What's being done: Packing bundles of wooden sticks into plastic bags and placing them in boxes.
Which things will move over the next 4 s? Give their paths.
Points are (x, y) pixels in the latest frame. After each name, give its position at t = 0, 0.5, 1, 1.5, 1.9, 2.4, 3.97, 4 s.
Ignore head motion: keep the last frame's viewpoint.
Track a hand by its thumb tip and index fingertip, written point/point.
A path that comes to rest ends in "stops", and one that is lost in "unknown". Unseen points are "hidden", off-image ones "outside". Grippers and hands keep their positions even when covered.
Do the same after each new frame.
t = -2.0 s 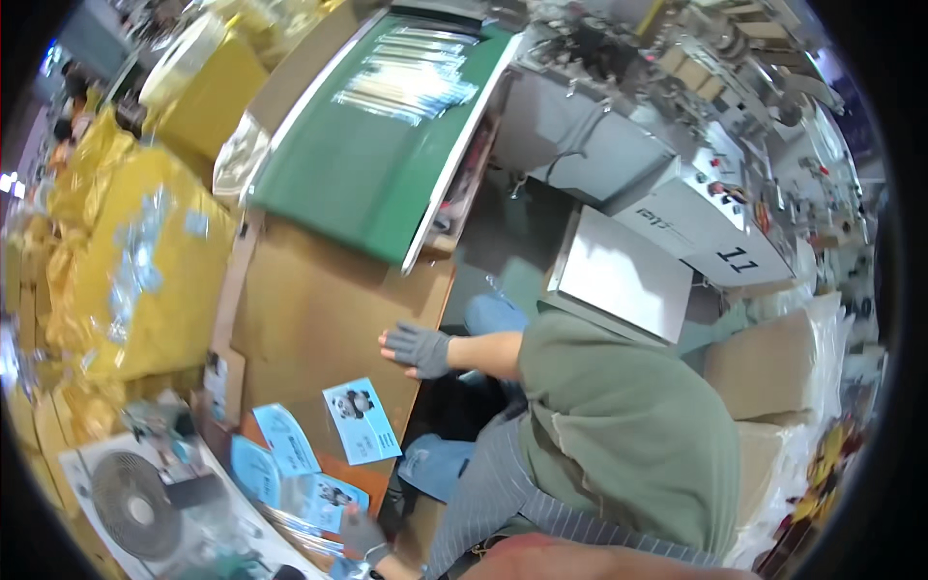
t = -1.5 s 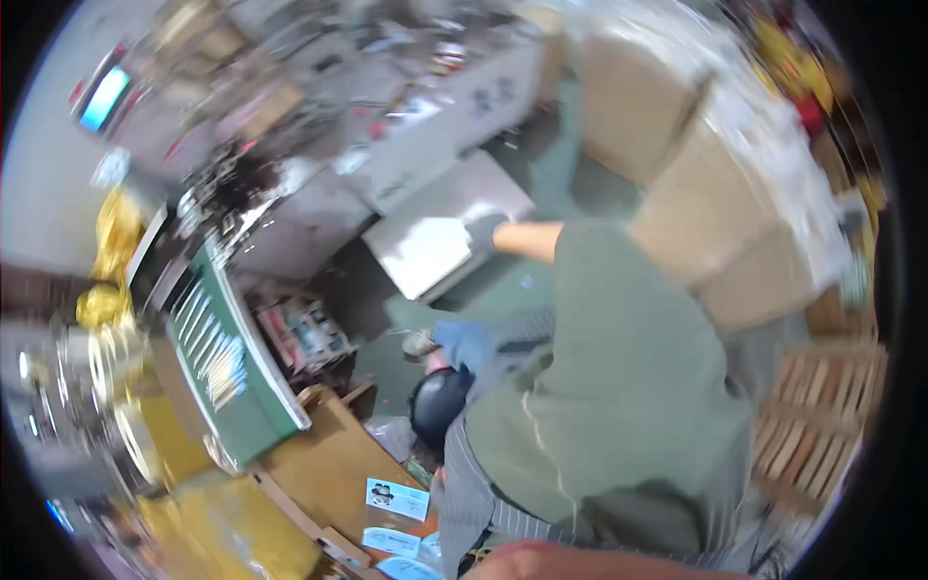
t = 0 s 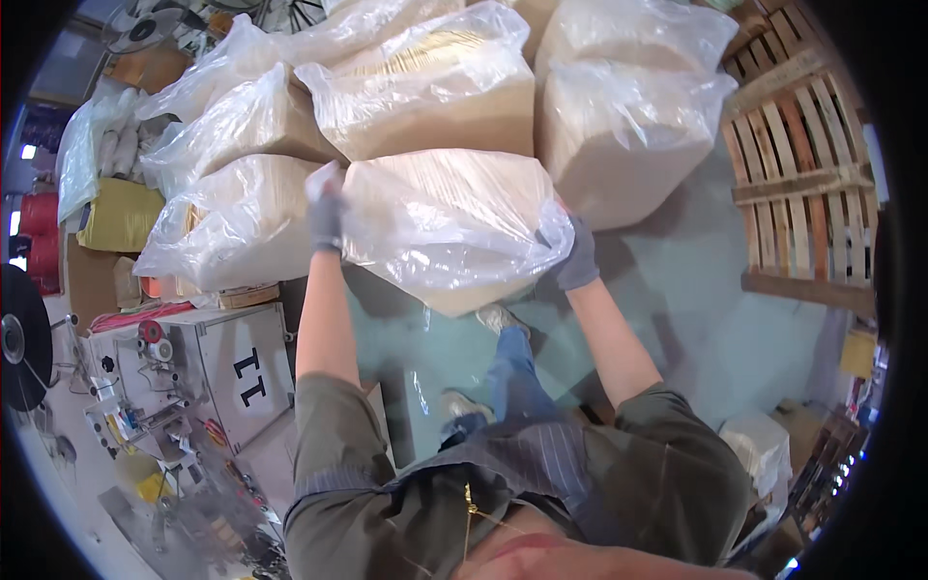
large clear sack of wooden sticks: (442, 232) (439, 427) (375, 453) (286, 453) (317, 425) (296, 419) (256, 404) (242, 414)
left hand: (332, 189)/(333, 187) (323, 417)/(333, 412) (411, 506)/(419, 496) (400, 427)/(418, 403) (290, 403)/(259, 387) (258, 393)/(268, 379) (284, 405)/(298, 404) (282, 409)/(295, 404)
right hand: (566, 216)/(551, 202) (572, 384)/(570, 369) (322, 374)/(333, 373) (431, 395)/(403, 347) (479, 353)/(480, 335) (431, 276)/(462, 255) (324, 457)/(305, 438) (309, 451)/(278, 433)

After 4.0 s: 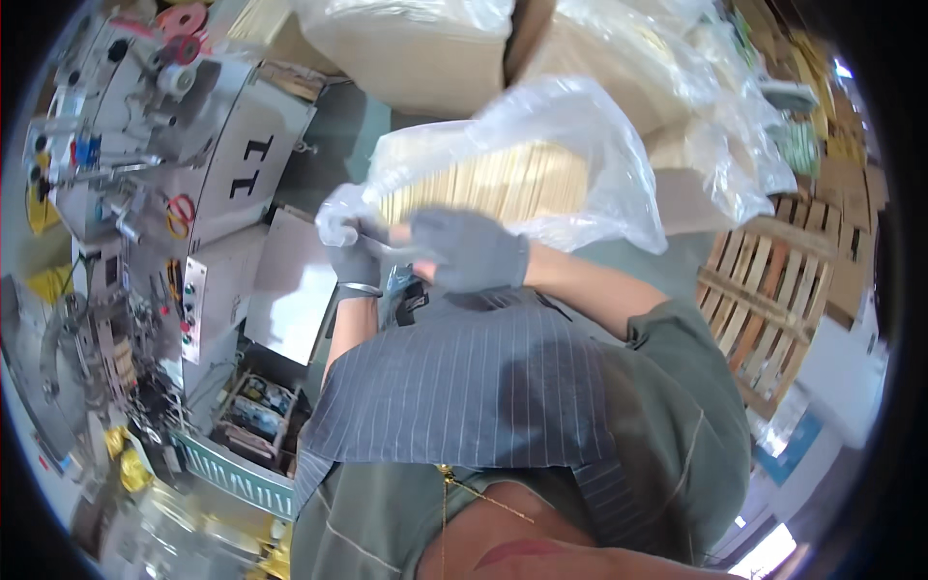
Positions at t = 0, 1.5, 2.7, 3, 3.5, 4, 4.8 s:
large clear sack of wooden sticks: (500, 177) (518, 199) hidden hidden hidden hidden hidden
bundle of wrapped chopsticks: hidden hidden (309, 486) (309, 486) (309, 486) (316, 480) (339, 505)
left hand: (370, 206)/(381, 209) (571, 81)/(561, 91) (451, 472)/(451, 465) (405, 482)/(405, 476) (340, 490)/(345, 481) (318, 494)/(317, 482) (338, 494)/(332, 495)
right hand: (425, 266)/(397, 229) (600, 264)/(588, 249) (373, 514)/(368, 509) (276, 498)/(263, 487) (292, 484)/(274, 480) (316, 489)/(302, 478) (343, 516)/(332, 512)

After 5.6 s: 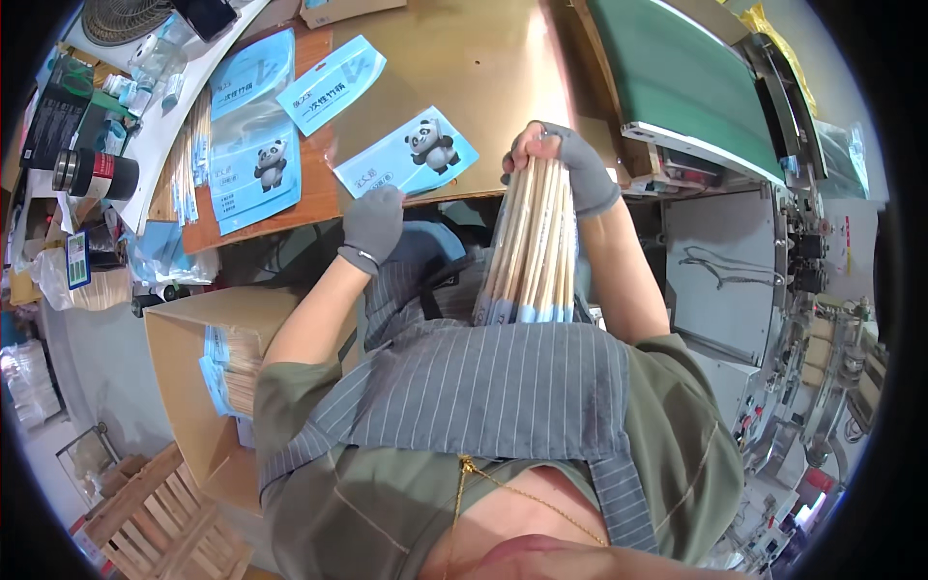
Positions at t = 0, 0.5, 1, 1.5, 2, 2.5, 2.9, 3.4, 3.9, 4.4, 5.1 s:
blue panda-print plastic bag: (370, 123) (397, 111) (436, 172) (429, 67) (167, 343) (255, 355) (240, 367) stops
bundle of wrapped chopsticks: (532, 235) (476, 241) (475, 201) (428, 69) (167, 315) (256, 351) (244, 367) stops
stack of blue plastic bags: (171, 255) (171, 255) (171, 255) (171, 255) (171, 255) (171, 255) (171, 255) (171, 255) (171, 255) (164, 230) (155, 238)
left hand: (406, 210)/(399, 195) (432, 170)/(429, 160) (469, 218)/(469, 209) (271, 36)/(312, 66) (204, 491)/(210, 461) (271, 361)/(263, 362) (137, 255)/(140, 256) (160, 193)/(150, 189) (146, 222)/(145, 248) (161, 218)/(152, 238) (145, 225)/(146, 228)
right hand: (537, 144)/(519, 151) (433, 170)/(426, 173) (534, 205)/(546, 194) outside (322, 229)/(278, 198) (309, 208)/(290, 185) (354, 241)/(312, 203) (371, 252)/(341, 209) (360, 248)/(335, 208) (366, 249)/(339, 208) (357, 246)/(327, 207)

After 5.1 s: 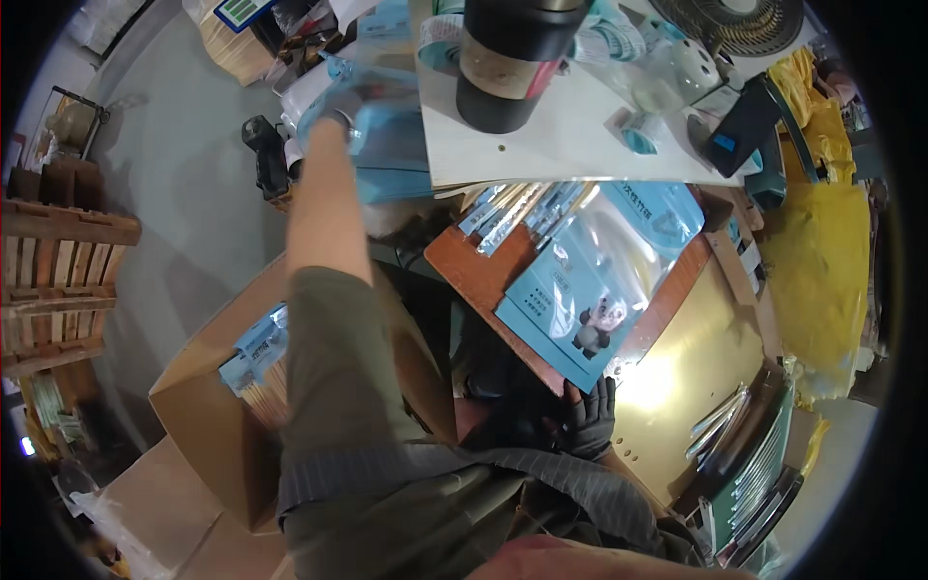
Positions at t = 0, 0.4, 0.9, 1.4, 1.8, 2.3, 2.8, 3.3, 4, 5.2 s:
stack of blue plastic bags: (384, 133) (217, 246) hidden (686, 453) (674, 430) (672, 423) (682, 430) (684, 432) (695, 431) (683, 425)
left hand: (376, 88)/(368, 87) (230, 38)/(222, 51) unknown
right hand: (548, 419)/(571, 379) (549, 413)/(578, 373) (723, 498)/(744, 429) (675, 400)/(703, 395) (635, 413)/(638, 405) (629, 403)/(633, 396) (556, 525)/(556, 519) (637, 498)/(651, 488) (665, 420)/(663, 390) (664, 391)/(669, 368)

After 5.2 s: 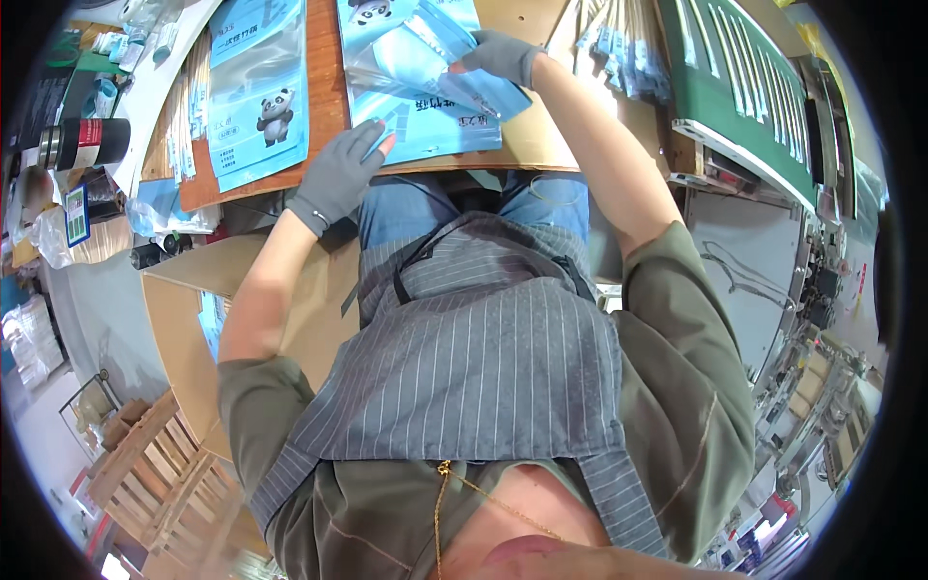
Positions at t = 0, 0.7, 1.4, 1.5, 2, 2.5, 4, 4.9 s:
stack of blue plastic bags: (420, 70) (423, 67) (417, 70) (415, 68) (416, 72) (421, 68) outside (406, 31)
left hand: (371, 169)/(391, 137) (374, 126)/(367, 121) (355, 127)/(336, 133) (361, 148)/(350, 161) (344, 82)/(342, 76) (356, 120)/(352, 140) outside (342, 69)/(339, 62)
right hand: (449, 71)/(449, 52) (460, 60)/(463, 44) (447, 64)/(446, 43) (444, 68)/(441, 48) (428, 88)/(423, 49) (445, 74)/(440, 48) outside outside

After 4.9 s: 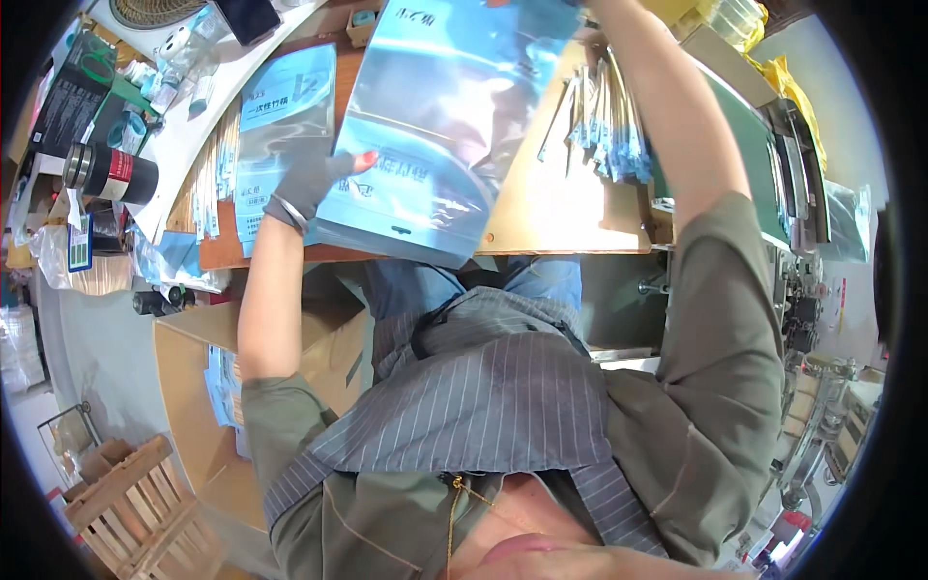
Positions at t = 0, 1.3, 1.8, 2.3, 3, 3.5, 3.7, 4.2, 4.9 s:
stack of blue plastic bags: (432, 128) (395, 153) (405, 129) stops
bundle of wrapped chopsticks: (605, 119) (605, 119) (584, 128) (573, 131) (596, 94) (570, 251) (566, 268) (540, 280) (540, 242)
blue plastic bag with barcode: hidden hidden (436, 114) (384, 136) (384, 136) (384, 136) (384, 136) (384, 136) (383, 149)
left hand: (371, 156)/(365, 147) (341, 187)/(328, 191) (471, 122)/(432, 80) (456, 122)/(417, 88) (588, 150)/(567, 86) (564, 233)/(560, 200) (513, 240)/(508, 233) (400, 240)/(367, 200) (390, 77)/(397, 45)

